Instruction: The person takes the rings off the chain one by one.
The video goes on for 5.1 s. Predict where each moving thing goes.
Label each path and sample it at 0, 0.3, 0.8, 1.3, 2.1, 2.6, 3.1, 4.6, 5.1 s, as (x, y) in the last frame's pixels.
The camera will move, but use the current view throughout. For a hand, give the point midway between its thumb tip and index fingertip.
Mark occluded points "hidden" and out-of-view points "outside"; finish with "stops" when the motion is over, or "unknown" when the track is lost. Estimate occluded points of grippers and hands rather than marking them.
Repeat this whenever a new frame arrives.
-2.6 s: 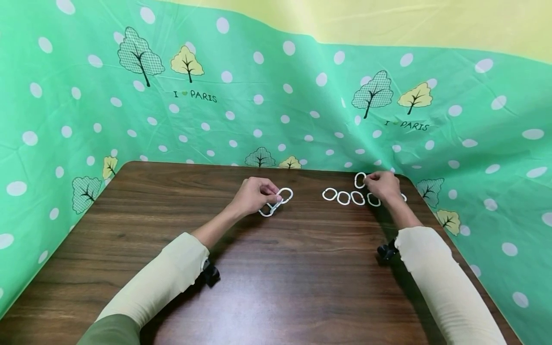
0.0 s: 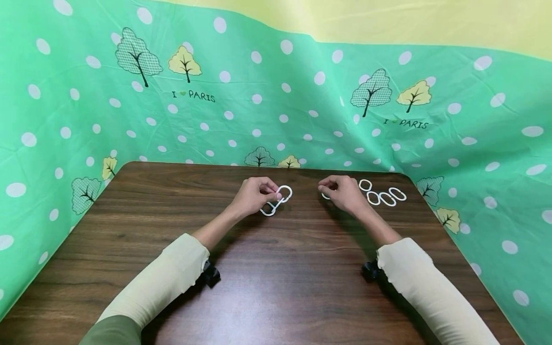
left hand: (289, 196) (289, 195) (288, 194) (289, 195) (290, 202) (289, 207) (290, 206) (287, 196) (287, 199)
right hand: (328, 186) (320, 187) (305, 192) (297, 190) stops

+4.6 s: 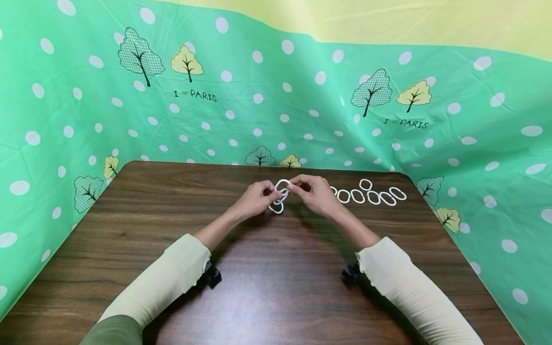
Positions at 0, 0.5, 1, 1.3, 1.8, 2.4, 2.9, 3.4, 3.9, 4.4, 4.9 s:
white plastic ring: (283, 187) (284, 186) (287, 186) (294, 186) (309, 189) (315, 199) stops
right hand: (297, 186) (298, 186) (301, 184) (308, 182) (321, 185) (326, 193) (319, 193) (299, 190) (296, 191) (298, 189) (300, 189)

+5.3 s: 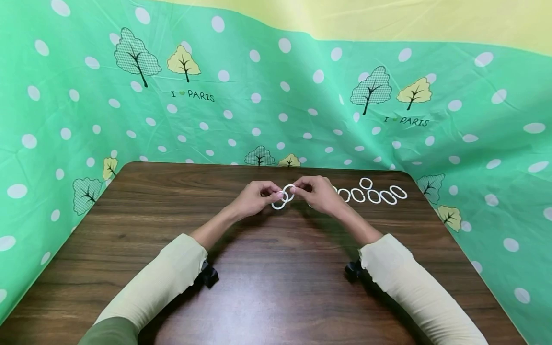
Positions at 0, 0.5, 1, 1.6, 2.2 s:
white plastic ring: (288, 193) (286, 192) (287, 192) (294, 198) (295, 203)
white plastic ring: (279, 200) (277, 199) (277, 198) (268, 201) (271, 201)
left hand: (291, 196) (289, 193) (290, 193) (277, 196) (278, 197)
right hand: (299, 191) (298, 190) (299, 190) (306, 195) (308, 200)

